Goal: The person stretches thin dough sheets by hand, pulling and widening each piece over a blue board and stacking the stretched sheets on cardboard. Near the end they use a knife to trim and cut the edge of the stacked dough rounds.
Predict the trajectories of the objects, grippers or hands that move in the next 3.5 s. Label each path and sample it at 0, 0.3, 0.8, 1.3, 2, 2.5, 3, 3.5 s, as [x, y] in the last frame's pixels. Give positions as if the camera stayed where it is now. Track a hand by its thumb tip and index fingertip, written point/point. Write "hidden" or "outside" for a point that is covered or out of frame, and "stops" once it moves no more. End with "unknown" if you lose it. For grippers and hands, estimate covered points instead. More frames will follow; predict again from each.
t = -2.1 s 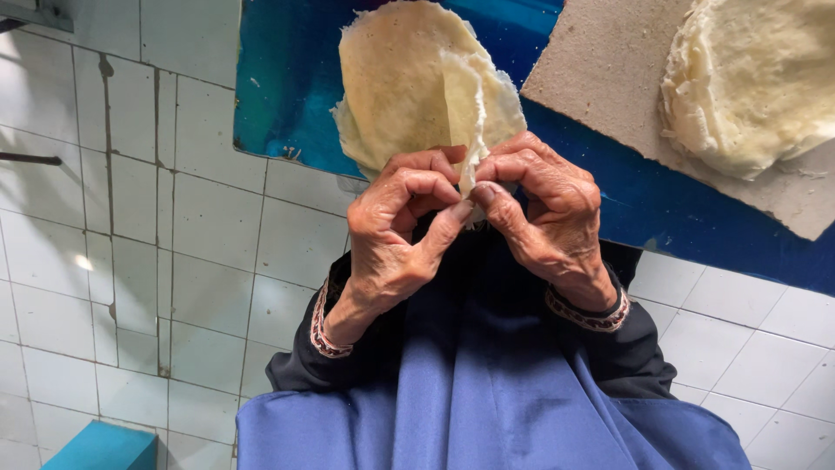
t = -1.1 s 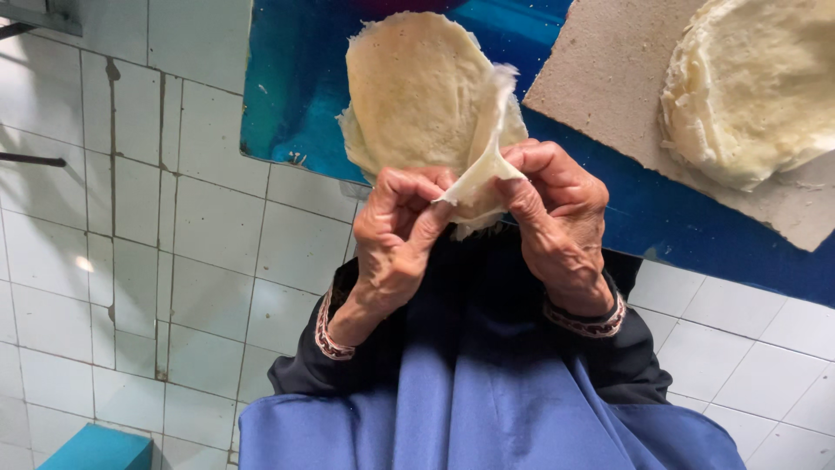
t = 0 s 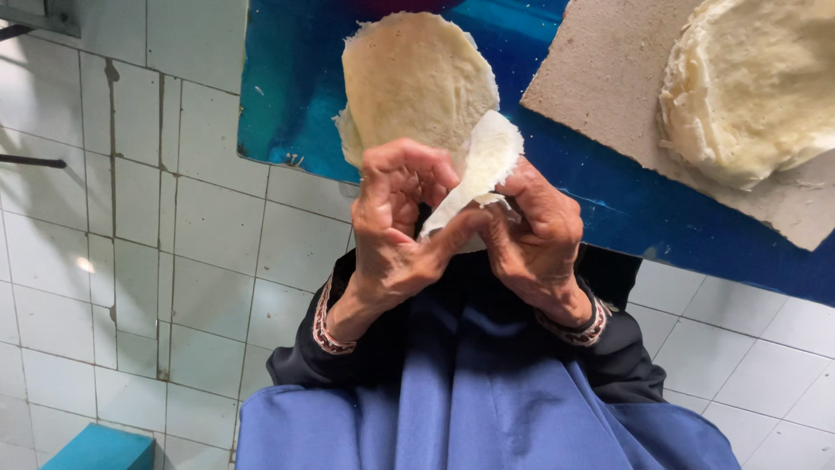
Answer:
thin pale dough sheet: [467, 185] [446, 193] [438, 197] [433, 201] [429, 200] [400, 176] [392, 173] [375, 174]
thin pale dough sheet: [491, 163] [474, 175] [467, 180] [469, 189] [466, 184] [463, 175] [541, 198] [678, 200]
left hand: [460, 209]/[428, 174] [440, 180]/[426, 154] [419, 167]/[418, 162] [429, 174]/[420, 166] [427, 169]/[417, 166] [370, 158]/[364, 161] [332, 132]/[338, 124] [343, 137]/[342, 112]
right hand: [484, 197]/[492, 185] [491, 188]/[487, 173] [492, 191]/[480, 163] [482, 200]/[483, 169] [496, 180]/[488, 168] [477, 196]/[468, 162] [623, 194]/[601, 173] [701, 225]/[692, 179]

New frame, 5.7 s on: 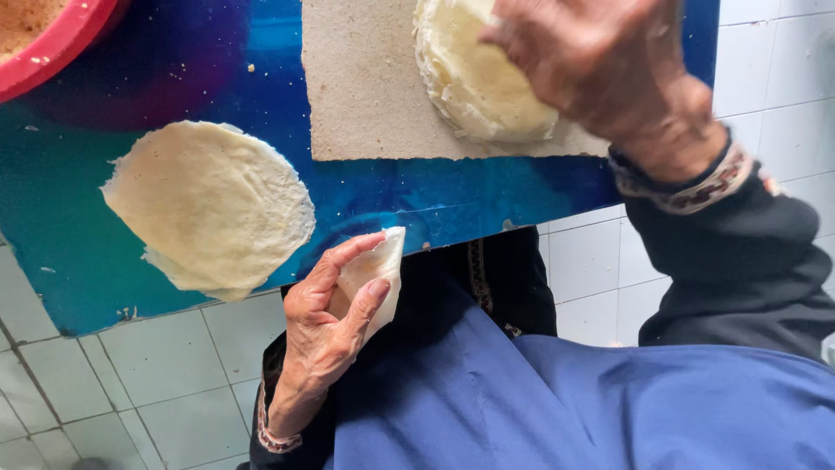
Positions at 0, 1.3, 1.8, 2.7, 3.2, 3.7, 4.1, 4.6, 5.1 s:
thin pale dough sheet: [369, 277] [491, 179] [559, 77] [526, 58] [513, 21] stops
round yellowish dough sheet: [211, 206] [211, 206] [211, 206] [211, 206] [211, 206] [209, 199] [235, 199] [221, 181] [230, 180]
left hand: [386, 282]/[376, 239] [427, 163]/[421, 99] [472, 79]/outside [474, 97]/[477, 48] [300, 198]/[222, 159] [227, 224]/[165, 205] [281, 213]/[184, 177] [255, 241]/[206, 193] [310, 240]/[189, 209]
right hand: [489, 56]/[502, 31] [558, 130]/[528, 123] [617, 18]/[607, 31] [566, 47]/[608, 10] [496, 137]/[491, 116] [270, 244]/[242, 236] [308, 242]/[287, 209] [277, 245]/[264, 215] [319, 209]/[304, 204]

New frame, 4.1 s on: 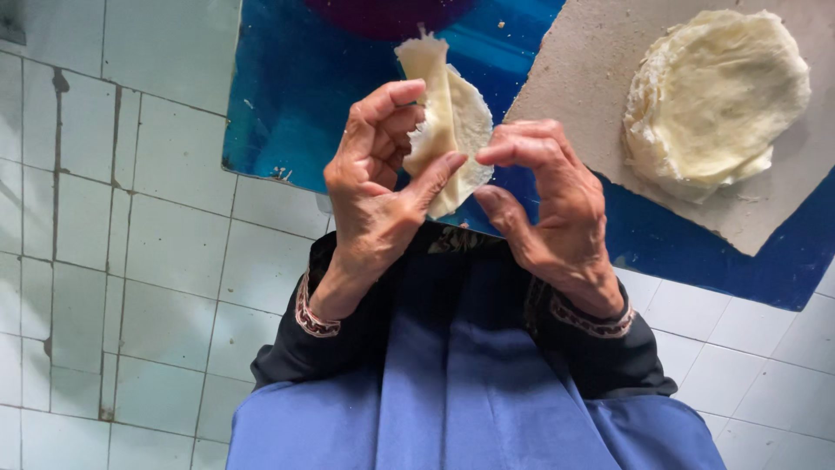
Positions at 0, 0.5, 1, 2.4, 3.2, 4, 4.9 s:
round yellowish dough sheet: [446, 128] [461, 106] [461, 107] [458, 142] [458, 171] [447, 188] [492, 193]
left hand: [463, 159]/[414, 90] [426, 171]/[428, 111] [478, 192]/[421, 117] [421, 182]/[410, 144] [420, 166]/[428, 162] [435, 226]/[352, 169] [465, 199]/[449, 183]
right hand: [475, 193]/[488, 156] [449, 183]/[471, 152] [496, 171]/[478, 162] [488, 169]/[493, 165] [496, 165]/[530, 121] [491, 193]/[490, 177] [503, 201]/[502, 183]

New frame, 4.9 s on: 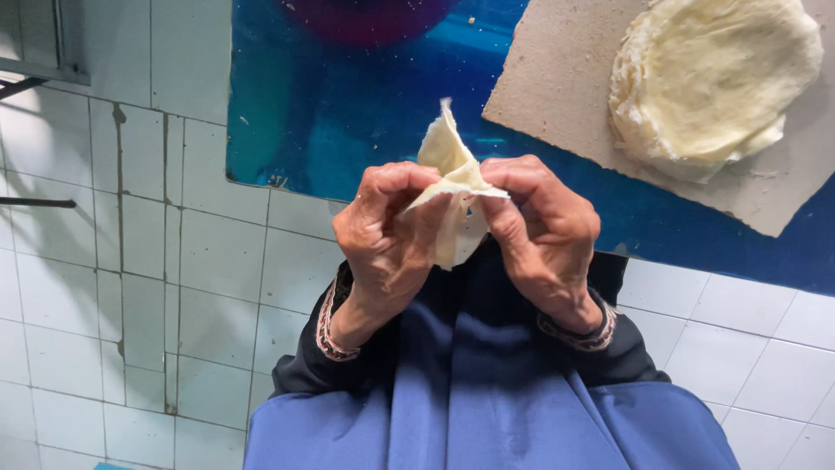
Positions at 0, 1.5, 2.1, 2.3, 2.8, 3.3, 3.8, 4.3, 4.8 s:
round yellowish dough sheet: [453, 183] [436, 192] [432, 196] [428, 199] [428, 200] [427, 193] stops
left hand: [442, 192]/[425, 177] [423, 190]/[412, 183] [444, 203]/[428, 186] [415, 189]/[413, 184] [406, 188]/[403, 187] [413, 192]/[402, 191] [412, 185]/[399, 181] stops
right hand: [482, 191]/[480, 174] [454, 208]/[467, 182] [450, 208]/[455, 182] [464, 183]/[462, 179] [453, 192]/[458, 175] [431, 222]/[451, 177] [427, 230]/[449, 173] [426, 240]/[452, 169] [450, 206]/[466, 181]

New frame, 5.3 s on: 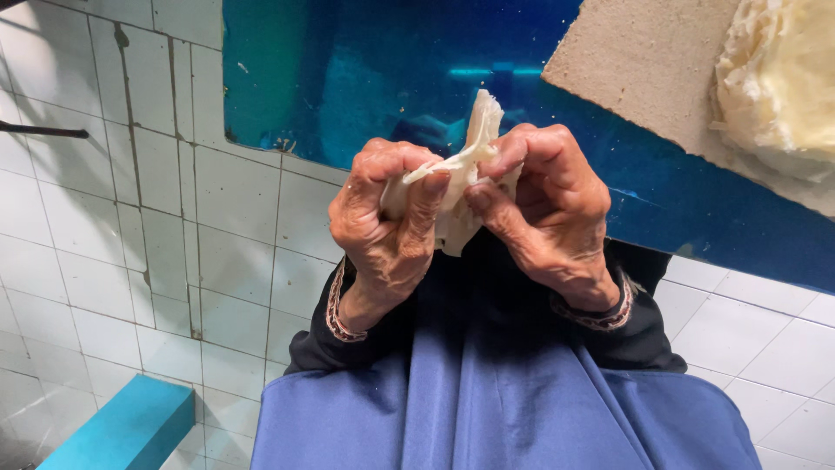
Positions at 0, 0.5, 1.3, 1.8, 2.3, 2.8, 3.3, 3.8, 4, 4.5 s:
round yellowish dough sheet: [457, 176] [457, 182] [462, 184] [462, 183] [471, 187] [468, 184] [453, 188] [444, 185] [444, 184] [458, 173]
left hand: [442, 171]/[418, 164] [428, 174]/[412, 162] [485, 190]/[462, 156] [445, 177]/[455, 157] [454, 192]/[461, 168] [459, 195]/[461, 173] [451, 193]/[448, 173] [419, 169]/[414, 156] [425, 170]/[416, 163] [424, 112]/[421, 104]
right hand: [473, 191]/[499, 164] [477, 183]/[496, 149] [493, 199]/[503, 156] [467, 195]/[488, 162] [491, 174]/[502, 149] [469, 180]/[477, 168] [457, 195]/[476, 160] [477, 171]/[472, 157] [452, 189]/[472, 152] [511, 149]/[503, 138]

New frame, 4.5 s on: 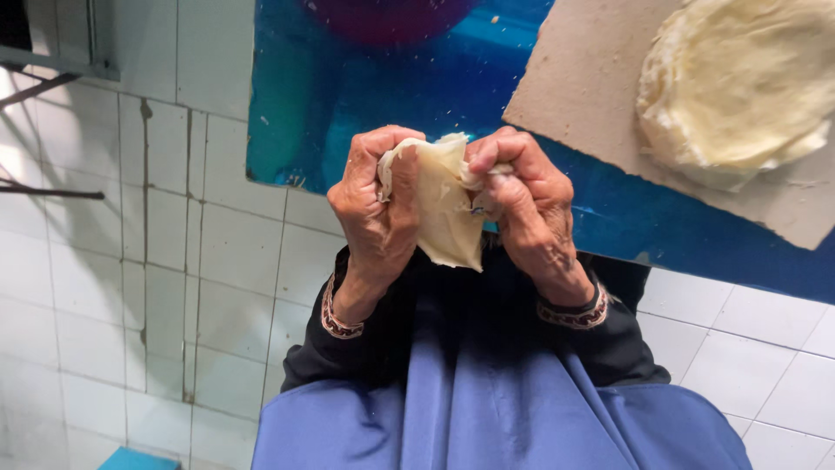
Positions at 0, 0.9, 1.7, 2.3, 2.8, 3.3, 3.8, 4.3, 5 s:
round yellowish dough sheet: [444, 196] [519, 79] [499, 45] [506, 54] [504, 51] [510, 58] [516, 40] [531, 43] [528, 64]
left hand: [413, 147]/[411, 142] [542, 64]/[543, 30] outside outside outside outside [543, 65]/outside [530, 87]/[554, 4] [510, 86]/[550, 37]
right hand: [486, 174]/[478, 165] [587, 69]/[609, 50] [501, 92]/[542, 47] [551, 58]/[544, 46] [518, 54]/[540, 48] [564, 28]/[577, 29] [569, 54]/[581, 47] [553, 55]/[587, 16] [548, 72]/[581, 45]

